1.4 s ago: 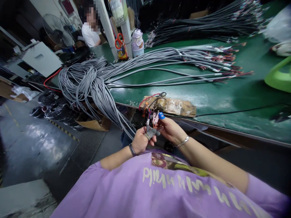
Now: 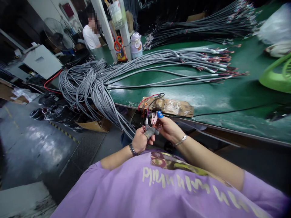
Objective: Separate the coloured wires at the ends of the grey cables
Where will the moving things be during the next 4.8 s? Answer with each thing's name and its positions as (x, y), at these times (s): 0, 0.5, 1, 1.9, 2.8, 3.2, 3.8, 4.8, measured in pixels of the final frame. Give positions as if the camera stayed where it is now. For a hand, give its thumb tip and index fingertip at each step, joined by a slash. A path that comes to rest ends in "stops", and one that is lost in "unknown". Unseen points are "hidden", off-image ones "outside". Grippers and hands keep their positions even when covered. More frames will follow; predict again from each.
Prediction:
grey cable with coloured wire ends: (146, 125) (144, 127) (146, 126) (153, 137) (144, 129) (140, 129) (143, 129) (145, 124)
left hand: (155, 127)/(156, 132) (152, 130)/(152, 134) (155, 128)/(154, 133) (164, 144)/(156, 145) (153, 134)/(152, 140) (149, 131)/(150, 137) (151, 132)/(150, 137) (154, 128)/(157, 135)
right hand: (158, 111)/(154, 120) (157, 113)/(153, 118) (158, 110)/(151, 118) (152, 136)/(155, 136) (148, 130)/(150, 131) (150, 129)/(154, 131) (147, 128)/(150, 130) (158, 111)/(152, 118)

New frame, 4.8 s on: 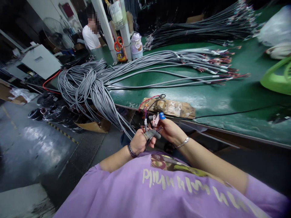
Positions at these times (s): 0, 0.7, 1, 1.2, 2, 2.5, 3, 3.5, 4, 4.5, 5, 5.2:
grey cable with coloured wire ends: (146, 126) (146, 128) (145, 129) (146, 128) (147, 128) (144, 129) (144, 127) (144, 128) (141, 128) (141, 129) (148, 134) (148, 131)
left hand: (156, 130)/(159, 137) (156, 133)/(159, 139) (154, 133)/(158, 137) (156, 131)/(159, 136) (157, 132)/(159, 137) (153, 132)/(156, 137) (153, 129)/(155, 134) (152, 131)/(155, 136) (149, 129)/(153, 134) (149, 131)/(149, 135) (160, 139)/(155, 144) (156, 135)/(154, 143)
right hand: (159, 113)/(153, 120) (159, 113)/(154, 119) (158, 116)/(154, 120) (160, 115)/(156, 123) (159, 112)/(154, 119) (158, 113)/(153, 118) (160, 113)/(154, 120) (160, 112)/(154, 118) (158, 114)/(154, 119) (152, 129)/(153, 130) (151, 135)/(152, 136) (151, 131)/(155, 135)

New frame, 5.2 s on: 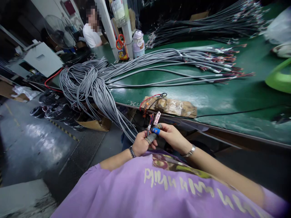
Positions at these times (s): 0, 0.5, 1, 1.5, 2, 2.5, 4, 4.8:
grey cable with coloured wire ends: (148, 130) (146, 129) (146, 128) (145, 129) (143, 129) (146, 126) stops
left hand: (157, 134)/(155, 141) (153, 131)/(153, 136) (155, 132)/(155, 136) (153, 131)/(152, 138) (152, 133)/(153, 138) (155, 129)/(159, 135) (152, 128)/(155, 134) (155, 126)/(157, 134)
right hand: (152, 130)/(155, 133) (153, 131)/(157, 132) (156, 124)/(154, 128) (152, 129)/(157, 132) (163, 124)/(157, 132) (160, 113)/(157, 122) (159, 112)/(155, 117) (160, 113)/(155, 117)

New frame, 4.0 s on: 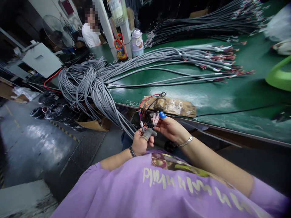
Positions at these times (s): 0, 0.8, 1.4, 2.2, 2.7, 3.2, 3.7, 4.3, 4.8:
grey cable with coloured wire ends: (142, 127) (144, 126) (145, 125) (148, 131) (144, 128) (148, 125) (142, 128) (148, 130) (155, 134)
left hand: (151, 129)/(155, 134) (154, 126)/(156, 134) (154, 126)/(157, 133) (158, 135)/(156, 140) (153, 130)/(154, 135) (156, 127)/(157, 133) (150, 132)/(153, 137) (156, 133)/(159, 136) (159, 143)/(161, 134)
right hand: (158, 112)/(154, 117) (158, 113)/(154, 117) (158, 112)/(155, 116) (153, 130)/(155, 132) (159, 111)/(156, 120) (157, 112)/(155, 118) (160, 114)/(158, 121) (159, 128)/(160, 128) (156, 142)/(159, 140)

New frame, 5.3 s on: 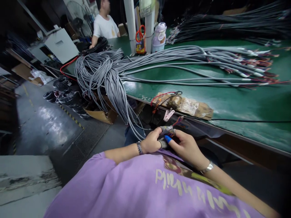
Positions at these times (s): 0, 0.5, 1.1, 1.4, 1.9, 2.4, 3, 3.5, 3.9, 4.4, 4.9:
grey cable with coloured wire ends: (165, 131) (152, 128) (166, 135) (166, 133) (157, 129) (154, 129) (154, 128) (157, 129) (158, 130) (155, 128) (155, 129)
left hand: (170, 144)/(172, 129) (161, 126)/(164, 130) (174, 150)/(173, 142) (173, 146)/(175, 138) (167, 132)/(166, 137) (168, 133)/(163, 138) (167, 131)/(163, 136) (170, 135)/(163, 135) (171, 137)/(164, 138) (167, 130)/(162, 136) (167, 133)/(161, 136)
right hand: (167, 138)/(168, 140) (167, 139)/(169, 142) (170, 138)/(168, 137) (172, 135)/(167, 132) (176, 134)/(168, 128) (166, 131)/(165, 132) (170, 127)/(170, 131) (167, 130)/(167, 132) (165, 130)/(166, 132) (166, 129)/(168, 132) (164, 129)/(166, 132)

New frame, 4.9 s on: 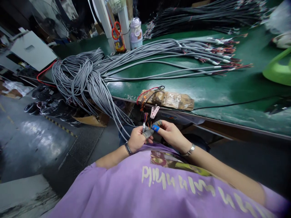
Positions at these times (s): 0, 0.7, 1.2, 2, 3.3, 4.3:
grey cable with coloured wire ends: (144, 128) (144, 127) (149, 133) (142, 118) stops
left hand: (155, 130)/(150, 134) (154, 128)/(151, 134) (161, 136)/(154, 139) (155, 121)/(152, 126) stops
right hand: (152, 127)/(154, 129) (153, 126)/(155, 128) (161, 119)/(165, 122) (157, 104)/(153, 114) stops

